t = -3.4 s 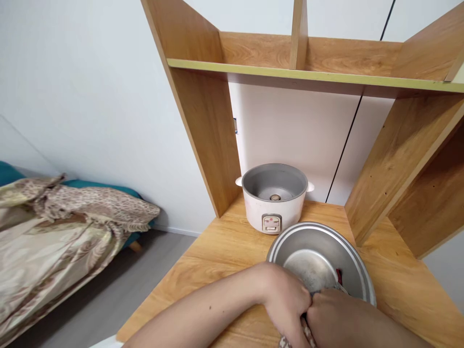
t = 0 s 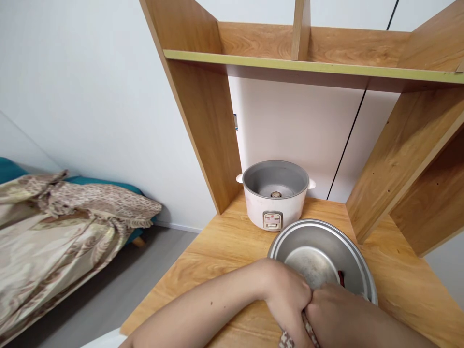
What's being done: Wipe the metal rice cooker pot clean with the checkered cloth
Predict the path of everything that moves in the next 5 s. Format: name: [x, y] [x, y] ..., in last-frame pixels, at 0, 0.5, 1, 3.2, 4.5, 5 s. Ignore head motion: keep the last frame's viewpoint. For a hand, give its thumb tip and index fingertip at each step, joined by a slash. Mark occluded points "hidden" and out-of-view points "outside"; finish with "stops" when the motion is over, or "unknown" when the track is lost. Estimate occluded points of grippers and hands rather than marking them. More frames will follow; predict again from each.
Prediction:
checkered cloth: [310, 330] [310, 330] [310, 330] [318, 317] hidden [309, 327]
right hand: outside/[305, 341] outside/[302, 341] outside/[299, 339] [292, 341]/[297, 342] unknown

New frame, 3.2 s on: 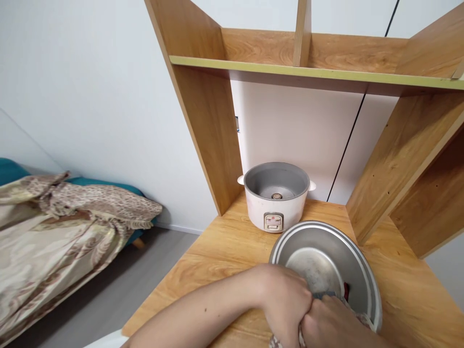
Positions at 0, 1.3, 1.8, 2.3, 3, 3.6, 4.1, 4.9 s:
checkered cloth: [319, 319] hidden [309, 329] stops

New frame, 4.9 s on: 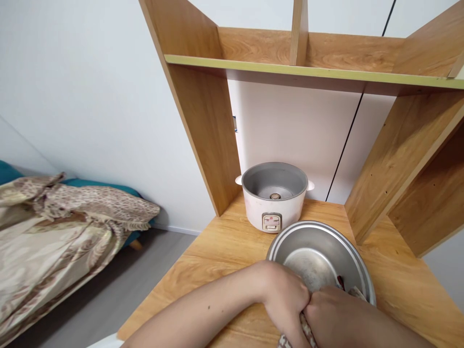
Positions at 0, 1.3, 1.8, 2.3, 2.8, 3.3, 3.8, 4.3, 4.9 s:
right hand: outside/[299, 341] outside/[297, 343] [302, 347]/[304, 342] outside/[303, 344] outside/[304, 344] outside/[300, 342] outside/[297, 344] outside/[301, 343] outside/[293, 343]

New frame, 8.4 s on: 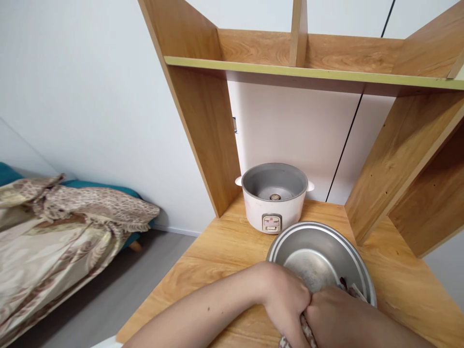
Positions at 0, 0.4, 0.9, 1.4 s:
right hand: [303, 345]/[305, 345] outside/[304, 344] outside/[295, 345] outside/[293, 341]

